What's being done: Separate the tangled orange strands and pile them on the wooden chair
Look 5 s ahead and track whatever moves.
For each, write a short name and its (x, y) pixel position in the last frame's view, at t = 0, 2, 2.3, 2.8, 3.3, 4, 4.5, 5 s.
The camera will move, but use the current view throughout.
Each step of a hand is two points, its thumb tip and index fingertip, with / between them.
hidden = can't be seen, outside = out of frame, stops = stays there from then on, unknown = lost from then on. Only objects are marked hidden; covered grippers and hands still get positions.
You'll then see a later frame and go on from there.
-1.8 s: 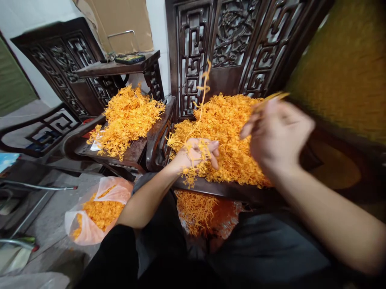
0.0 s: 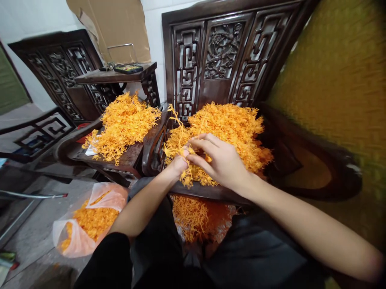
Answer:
branching orange strand bunch: (181, 144) hidden (189, 115) (173, 108) (164, 111) (183, 108) (161, 105) (167, 106)
right hand: (190, 157)/(188, 146) (212, 126)/(210, 132) (200, 129)/(199, 123) (214, 126)/(210, 127) (200, 137)/(203, 145) (199, 120)/(190, 141) (189, 147)/(188, 159) (198, 123)/(196, 119)

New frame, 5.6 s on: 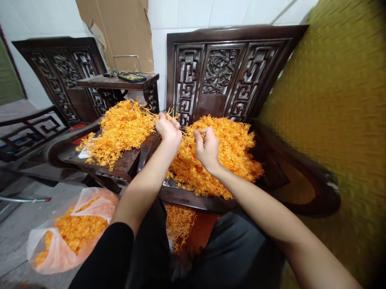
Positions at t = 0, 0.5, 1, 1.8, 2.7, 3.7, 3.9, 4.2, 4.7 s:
branching orange strand bunch: (166, 118) (162, 104) (183, 111) (179, 112) (170, 108) (169, 105) (169, 105) (156, 107) (168, 107)
left hand: (163, 113)/(166, 119) (159, 97)/(163, 104) (186, 103)/(187, 110) (183, 106)/(183, 113) (173, 101)/(175, 110) (170, 98)/(171, 105) (171, 97)/(173, 105) (152, 96)/(159, 105) (167, 99)/(169, 108)
right hand: (195, 133)/(195, 137) (210, 131)/(213, 137) (198, 125)/(199, 125) (202, 131)/(206, 138) (188, 148)/(199, 157) unknown

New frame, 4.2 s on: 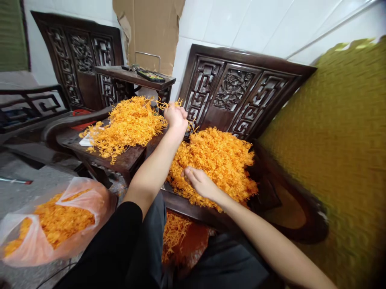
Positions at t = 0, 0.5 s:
branching orange strand bunch: (173, 107) (183, 110)
left hand: (171, 95)/(175, 106) (184, 102)/(184, 111)
right hand: (185, 166)/(184, 175) (202, 147)/(202, 149)

